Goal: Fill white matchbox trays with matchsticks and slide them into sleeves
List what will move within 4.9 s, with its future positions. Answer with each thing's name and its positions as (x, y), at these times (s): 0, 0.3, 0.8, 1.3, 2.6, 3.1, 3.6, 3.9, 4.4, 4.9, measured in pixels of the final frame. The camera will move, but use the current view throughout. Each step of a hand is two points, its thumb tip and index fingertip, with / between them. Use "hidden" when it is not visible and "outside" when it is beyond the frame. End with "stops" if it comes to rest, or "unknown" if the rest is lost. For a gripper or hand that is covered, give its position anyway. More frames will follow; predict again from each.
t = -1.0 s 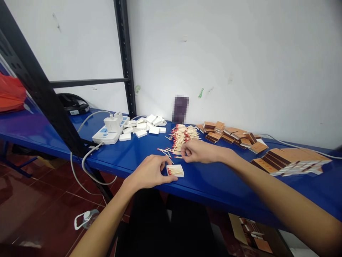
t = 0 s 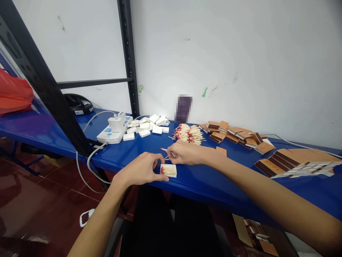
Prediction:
white matchbox tray: (168, 171) (168, 171) (168, 170) (170, 168) (170, 171) (169, 171) (170, 170) (170, 168) (170, 168) (179, 171)
small bunch of matchsticks: (168, 156) (167, 155) (167, 155) (170, 152) (167, 152) (170, 168) hidden hidden hidden hidden
red-tipped matchstick: hidden hidden hidden hidden hidden hidden (164, 152) (172, 151) (172, 165) hidden
left hand: (171, 180)/(163, 168) (170, 181)/(161, 171) (169, 180)/(161, 169) (172, 177)/(163, 167) (169, 173)/(165, 165) (168, 178)/(165, 168) (167, 176)/(165, 167) (167, 174)/(165, 165) (170, 174)/(165, 166) (178, 176)/(175, 168)
right hand: (174, 160)/(173, 163) (171, 158)/(168, 159) (172, 157)/(173, 159) (176, 151)/(172, 151) (170, 153)/(171, 156) (174, 167)/(178, 169) (170, 153)/(171, 155) (178, 154)/(179, 155) (177, 161)/(179, 162) (187, 156)/(186, 156)

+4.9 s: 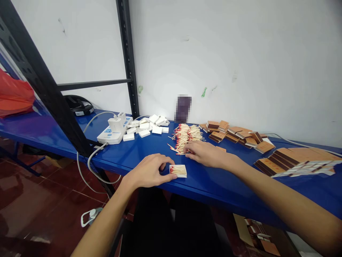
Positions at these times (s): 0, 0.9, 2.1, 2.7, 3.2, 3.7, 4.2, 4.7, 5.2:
red-tipped matchstick: hidden hidden hidden hidden hidden hidden (173, 152) (183, 163) (179, 169)
right hand: (186, 155)/(186, 155) (187, 161)/(189, 162) (187, 151)/(190, 155) (182, 166)/(185, 169) (182, 165)/(184, 168) (183, 158)/(185, 161) (177, 152)/(179, 156) (191, 165)/(192, 167) (184, 172)/(184, 174)

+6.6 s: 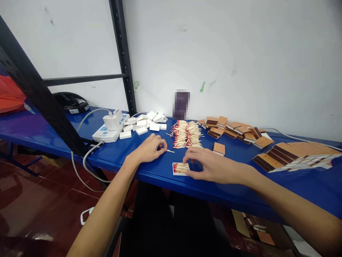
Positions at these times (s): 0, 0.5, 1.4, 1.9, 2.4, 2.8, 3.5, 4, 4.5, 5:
red-tipped matchstick: hidden hidden (166, 161) (166, 161) (165, 160) (180, 167) hidden hidden hidden hidden
left hand: (166, 149)/(166, 151) (167, 152)/(165, 154) (166, 156)/(164, 158) (175, 162)/(174, 163) (160, 160)/(159, 163) (182, 166)/(179, 170) (183, 170)/(180, 159) (180, 167)/(181, 164) (179, 169)/(181, 168) (181, 171)/(180, 168)
right hand: (187, 173)/(184, 167) (186, 174)/(182, 164) (187, 173)/(177, 165) (194, 160)/(190, 152) (204, 153)/(200, 152) (203, 152)/(203, 156) (191, 163)/(192, 168) (203, 151)/(200, 151) (200, 151)/(201, 154) (198, 152)/(198, 153)

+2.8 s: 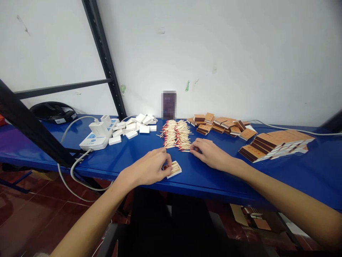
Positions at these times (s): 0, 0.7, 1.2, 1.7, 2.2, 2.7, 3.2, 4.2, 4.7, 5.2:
small bunch of matchsticks: hidden hidden hidden (185, 149) (184, 150) (184, 150) (171, 164) hidden hidden hidden
red-tipped matchstick: hidden hidden hidden hidden hidden hidden hidden (185, 150) (185, 151) (173, 167)
left hand: (171, 167)/(169, 171) (172, 171)/(169, 160) (169, 168)/(170, 165) (168, 170)/(170, 169) (170, 172)/(170, 169) (171, 172)/(170, 169) (173, 175)/(169, 159) (171, 171)/(167, 169) (171, 172)/(166, 167) (172, 172)/(168, 165)
right hand: (192, 150)/(193, 154) (180, 163)/(181, 168) (191, 150)/(189, 150) (189, 149)/(190, 153) (188, 151)/(187, 151) (189, 152)/(190, 153) (178, 168)/(181, 169) (189, 150)/(191, 153) (190, 152)/(191, 155) (178, 169)/(180, 171)

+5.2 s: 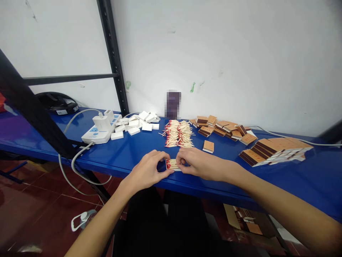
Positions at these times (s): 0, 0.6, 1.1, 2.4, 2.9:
brown matchbox sleeve: (208, 146) (208, 146) (208, 146) (209, 146) (189, 167)
left hand: (173, 170)/(170, 163) (162, 159)/(169, 153) (170, 166)/(173, 161) (170, 168)/(175, 163) (171, 168)/(174, 155)
right hand: (180, 167)/(181, 169) (178, 168)/(175, 159) (179, 168)/(178, 164) (204, 149)/(207, 148) (192, 173)/(187, 164)

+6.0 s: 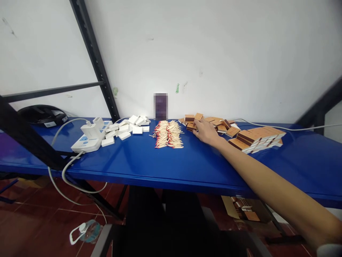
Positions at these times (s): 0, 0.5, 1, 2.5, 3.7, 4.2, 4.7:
white matchbox tray: (137, 130) hidden hidden (162, 166) (165, 164) stops
brown matchbox sleeve: (197, 127) (199, 148) hidden hidden hidden (196, 146) hidden
red-tipped matchstick: hidden hidden hidden hidden (162, 152) (163, 165) hidden
right hand: (193, 129)/(193, 127) (199, 148)/(195, 143) (180, 149)/(181, 152) (170, 166)/(172, 166) (168, 153)/(169, 154) (170, 164)/(171, 167) (174, 147)/(175, 148)

